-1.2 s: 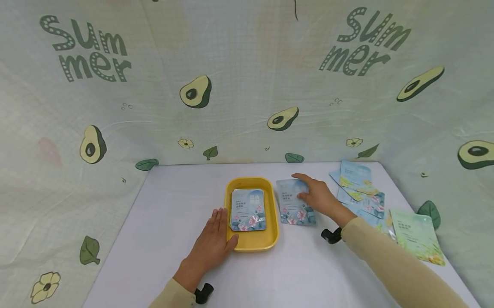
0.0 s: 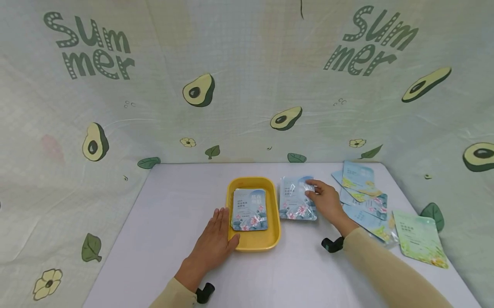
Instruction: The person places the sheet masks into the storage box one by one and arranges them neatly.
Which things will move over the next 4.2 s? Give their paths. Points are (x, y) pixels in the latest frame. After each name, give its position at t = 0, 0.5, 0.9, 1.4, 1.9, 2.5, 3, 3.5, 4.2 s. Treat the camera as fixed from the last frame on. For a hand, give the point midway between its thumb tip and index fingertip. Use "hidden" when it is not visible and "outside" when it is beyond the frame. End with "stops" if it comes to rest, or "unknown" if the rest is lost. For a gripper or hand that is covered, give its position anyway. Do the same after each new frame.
blue sheet mask with pink flowers: (298, 198) (297, 190) (278, 194) (252, 202) (248, 205) (249, 207) stops
right hand: (310, 188) (310, 181) (290, 183) (261, 191) (254, 194) (257, 195) (281, 183) (330, 180) (338, 188)

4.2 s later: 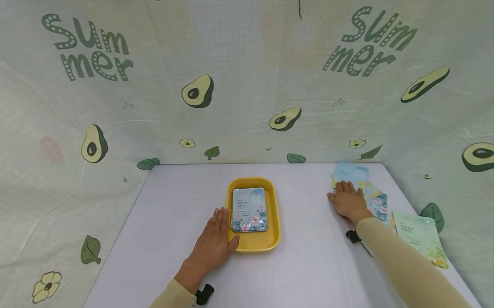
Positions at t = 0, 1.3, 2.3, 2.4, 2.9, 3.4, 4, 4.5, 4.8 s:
blue sheet mask with yellow flowers: (350, 178) (298, 203) (298, 205) (299, 205) (299, 203) (299, 206) (296, 201) (298, 200) (301, 196)
right hand: (338, 189) (301, 201) (304, 196) (305, 196) (307, 197) (306, 196) (303, 192) (307, 191) (312, 187)

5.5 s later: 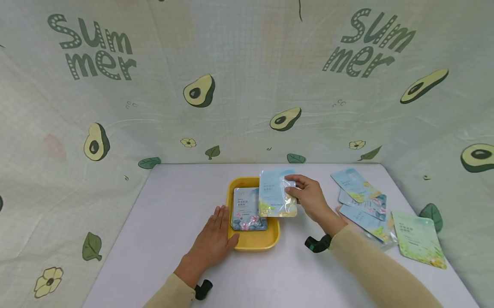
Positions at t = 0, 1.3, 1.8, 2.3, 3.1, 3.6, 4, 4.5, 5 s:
blue sheet mask with yellow flowers: (278, 193) (247, 203) (248, 205) stops
blue sheet mask with yellow flowers: (355, 185) (355, 185) (355, 185) (355, 185) (355, 185) (355, 185) (355, 184) (352, 186) (323, 190)
right hand: (288, 185) (253, 196) (259, 194) (264, 190) (301, 186) (340, 186) (353, 193) (345, 196) (313, 207)

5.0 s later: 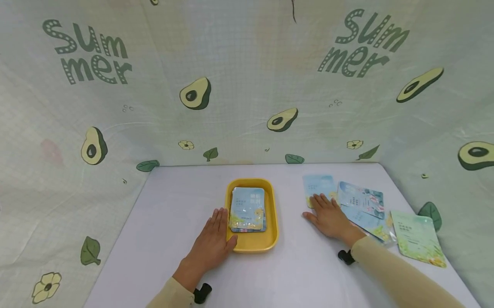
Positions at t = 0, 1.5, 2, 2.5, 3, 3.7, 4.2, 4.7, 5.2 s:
blue sheet mask with yellow flowers: (321, 191) (300, 206) (301, 206) (302, 206) (302, 206) (300, 204) (304, 198) (299, 190) (283, 188)
right hand: (311, 207) (303, 200) (304, 201) (306, 200) (307, 198) (305, 194) (311, 189) (309, 181) (293, 179)

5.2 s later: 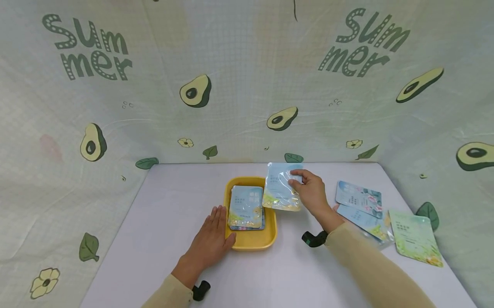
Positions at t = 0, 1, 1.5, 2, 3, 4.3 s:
blue sheet mask with yellow flowers: (283, 187) (247, 201) (245, 204) stops
blue sheet mask with pink flowers: (359, 198) (359, 198) (359, 198) (359, 198) (359, 198) (310, 190)
blue sheet mask with yellow flowers: (362, 222) (362, 222) (362, 222) (362, 222) (362, 222) (349, 209)
right hand: (292, 178) (253, 191) (249, 198) (254, 194) (322, 191) (294, 199)

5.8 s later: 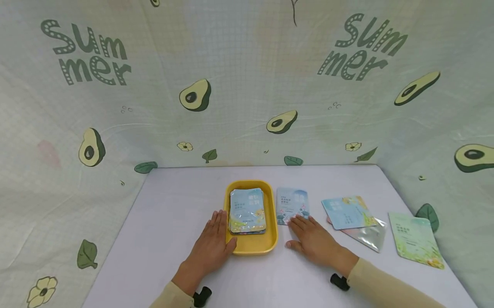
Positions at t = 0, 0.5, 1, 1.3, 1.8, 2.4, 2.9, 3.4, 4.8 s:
blue sheet mask with pink flowers: (293, 206) (294, 207) (293, 208) (294, 208) (293, 212) (294, 203) (296, 205) (293, 205) (278, 195)
right hand: (291, 234) (297, 201) (295, 202) (296, 203) (298, 205) (303, 195) (302, 193) (302, 197) (293, 184)

